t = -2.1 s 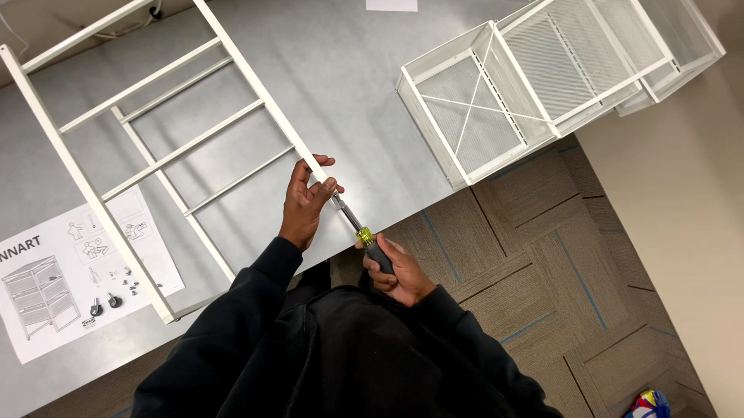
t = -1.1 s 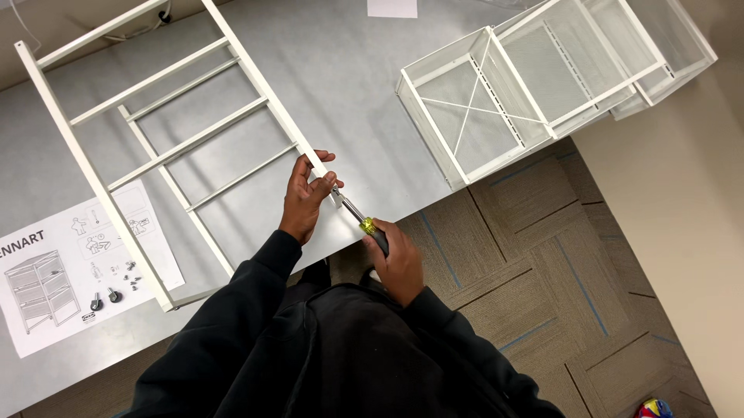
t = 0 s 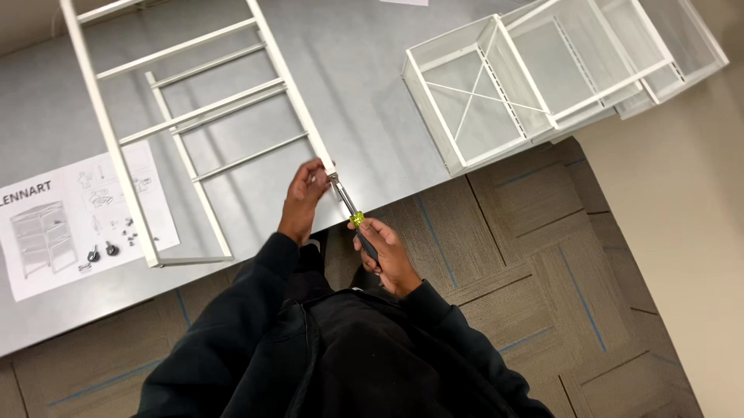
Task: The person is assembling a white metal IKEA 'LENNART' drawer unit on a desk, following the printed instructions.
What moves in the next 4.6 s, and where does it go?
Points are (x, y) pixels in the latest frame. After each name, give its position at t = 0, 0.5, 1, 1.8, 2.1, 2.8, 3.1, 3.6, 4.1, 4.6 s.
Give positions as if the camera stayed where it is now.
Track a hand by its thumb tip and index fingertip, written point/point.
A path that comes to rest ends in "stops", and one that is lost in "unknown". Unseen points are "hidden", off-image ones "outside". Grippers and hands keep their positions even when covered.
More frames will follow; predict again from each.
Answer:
screwdriver with yellow and black handle: (357, 218) (361, 240) (237, 237) (184, 251) (177, 247) (352, 152) (386, 149) (415, 133) (417, 157) (400, 189)
white metal drawer unit frame: (203, 116) (223, 118) (223, 118) (227, 135) (220, 139) (241, 117) (269, 102) (285, 87) (251, 104) (249, 101)
left hand: (322, 172)/(324, 160) (300, 265)/(299, 260) (265, 285)/(265, 281) (239, 265)/(249, 264) (237, 257)/(250, 262) (183, 226)/(201, 243) (188, 192)/(205, 219) (210, 174)/(225, 201) (263, 157)/(274, 171) (353, 149)/(356, 154)
right hand: (361, 223)/(351, 226) (354, 249)/(355, 251) (216, 255)/(231, 258) (165, 273)/(177, 267) (158, 274)/(170, 266) (324, 180)/(321, 141) (358, 166)/(356, 129) (383, 143)/(385, 121) (393, 158)/(402, 157) (393, 184)/(392, 190)

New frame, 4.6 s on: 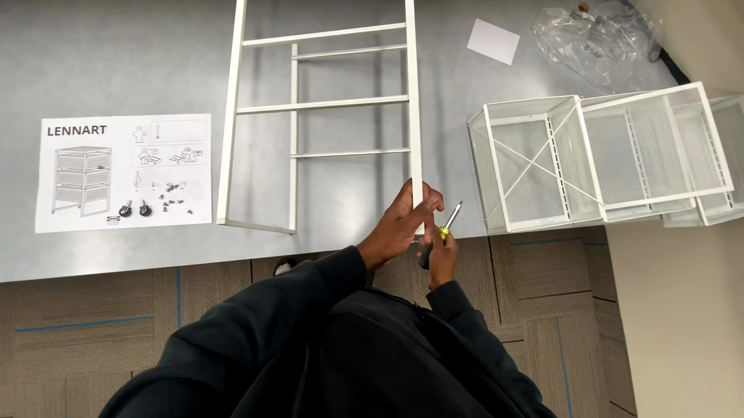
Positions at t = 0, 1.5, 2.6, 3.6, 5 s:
screwdriver with yellow and black handle: (442, 233) (365, 255) (288, 295) (253, 283) (251, 281)
white metal drawer unit frame: (331, 114) (348, 106) stops
left hand: (431, 199)/(431, 203) (271, 250)/(277, 242) (218, 211)/(221, 204) (235, 238)/(239, 230) (248, 239)/(257, 230)
right hand: (436, 227)/(432, 232) (355, 258)/(357, 261) (273, 296)/(285, 302) (239, 290)/(248, 287) (238, 284)/(238, 280)

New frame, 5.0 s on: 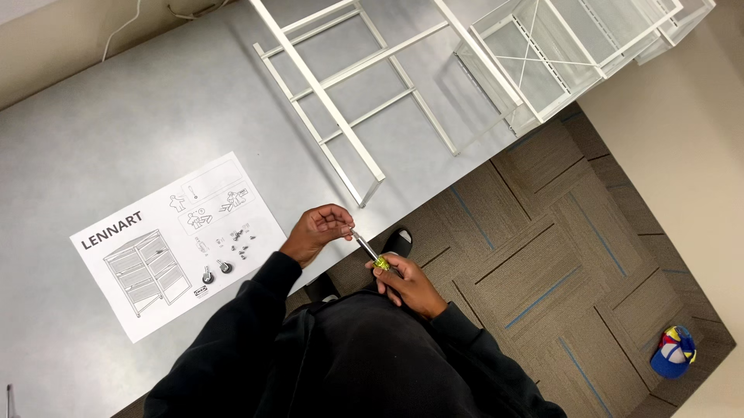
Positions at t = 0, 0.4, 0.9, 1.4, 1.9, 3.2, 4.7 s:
screwdriver with yellow and black handle: (381, 264) (401, 244) (403, 230) stops
small metal screw: (352, 231) (381, 207) (379, 187) stops
left hand: (353, 234)/(354, 223) (378, 205)/(365, 193) (379, 192)/(365, 180) (377, 191)/(366, 182) (358, 176)/(363, 169) (382, 171)/(371, 157) (382, 171)/(371, 158)
right hand: (374, 271)/(368, 269) (394, 251)/(386, 245) (395, 235)/(389, 232) (393, 232)/(389, 229) (394, 231)/(390, 228) (394, 245)/(407, 232) (402, 241)/(413, 239)

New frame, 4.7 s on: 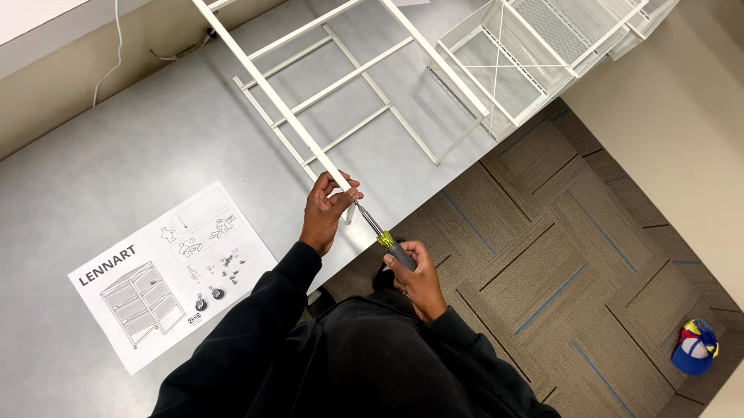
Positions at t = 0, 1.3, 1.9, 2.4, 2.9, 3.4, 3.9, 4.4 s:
right hand: (385, 256)/(397, 253) (389, 248)/(390, 251) (376, 262)/(397, 252) (399, 247)/(389, 246) (398, 245)/(375, 262) (399, 241)/(381, 255) (396, 250)/(388, 247) (379, 254)/(388, 241)

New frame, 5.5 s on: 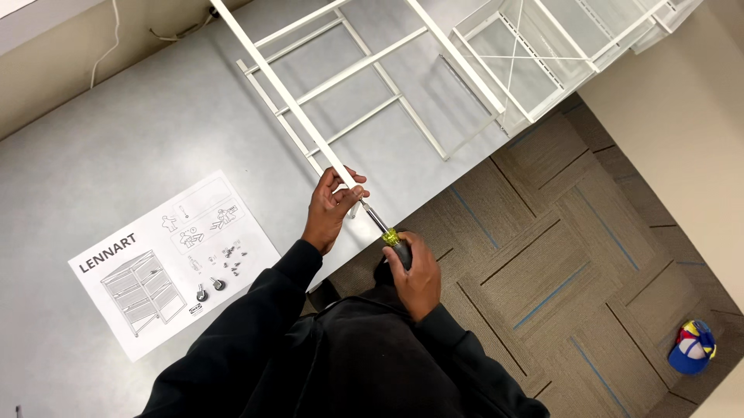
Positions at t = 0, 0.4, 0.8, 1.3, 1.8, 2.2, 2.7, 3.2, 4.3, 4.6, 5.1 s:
screwdriver with yellow and black handle: (389, 236) (387, 239) (387, 237) (386, 240) (387, 240) (385, 246) (372, 286) (379, 289) (407, 272) (438, 256) (491, 224)
small metal screw: hidden hidden hidden hidden hidden hidden hidden hidden hidden (401, 231) (451, 202)
left hand: (362, 187)/(353, 173) (362, 188)/(354, 174) (362, 188)/(353, 174) (363, 188)/(353, 173) (363, 188)/(355, 173) (360, 189)/(352, 174) (282, 274)/(274, 267) (253, 270)/(248, 264) (340, 269)/(338, 262) (401, 235)/(400, 230) (452, 205)/(449, 201)
right hand: (383, 250)/(397, 236) (400, 237)/(388, 248) (383, 248)/(396, 233) (398, 237)/(377, 253) (396, 240)/(380, 245) (395, 245)/(374, 261) (372, 293)/(370, 299) (377, 297)/(377, 300) (404, 280)/(404, 282) (437, 269)/(435, 261) (492, 233)/(490, 224)

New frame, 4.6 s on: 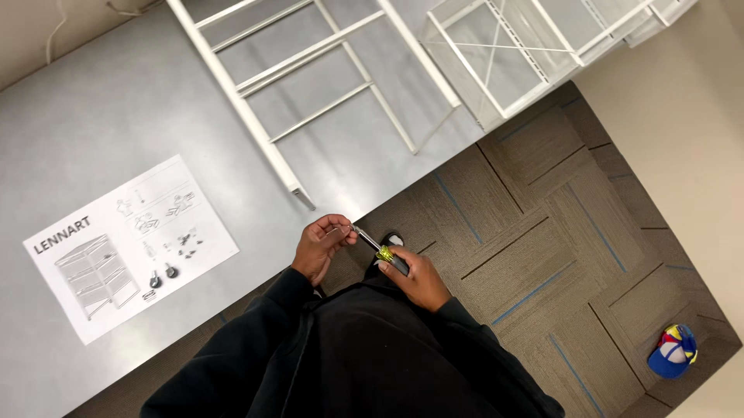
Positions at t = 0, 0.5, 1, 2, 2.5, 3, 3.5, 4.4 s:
screwdriver with yellow and black handle: (384, 253) (443, 222) (477, 204) (477, 160) (474, 158) stops
white metal drawer unit frame: (316, 75) (316, 75) (316, 75) (316, 75) (316, 75) (316, 75) (306, 52) (307, 46)
small metal screw: (351, 225) (404, 197) (435, 182) (440, 128) (441, 124) (439, 125) (445, 117) (446, 119)
left hand: (349, 230)/(350, 224) (404, 200)/(403, 195) (432, 180)/(431, 176) (443, 131)/(447, 131) (444, 126)/(449, 126) (434, 127)/(439, 129) (454, 92)/(442, 81) (461, 89)/(440, 75)
right hand: (380, 267)/(382, 258) (441, 232)/(443, 222) (475, 210)/(476, 198) (474, 164)/(474, 164) (472, 159)/(470, 160) (471, 159)/(467, 162) stops

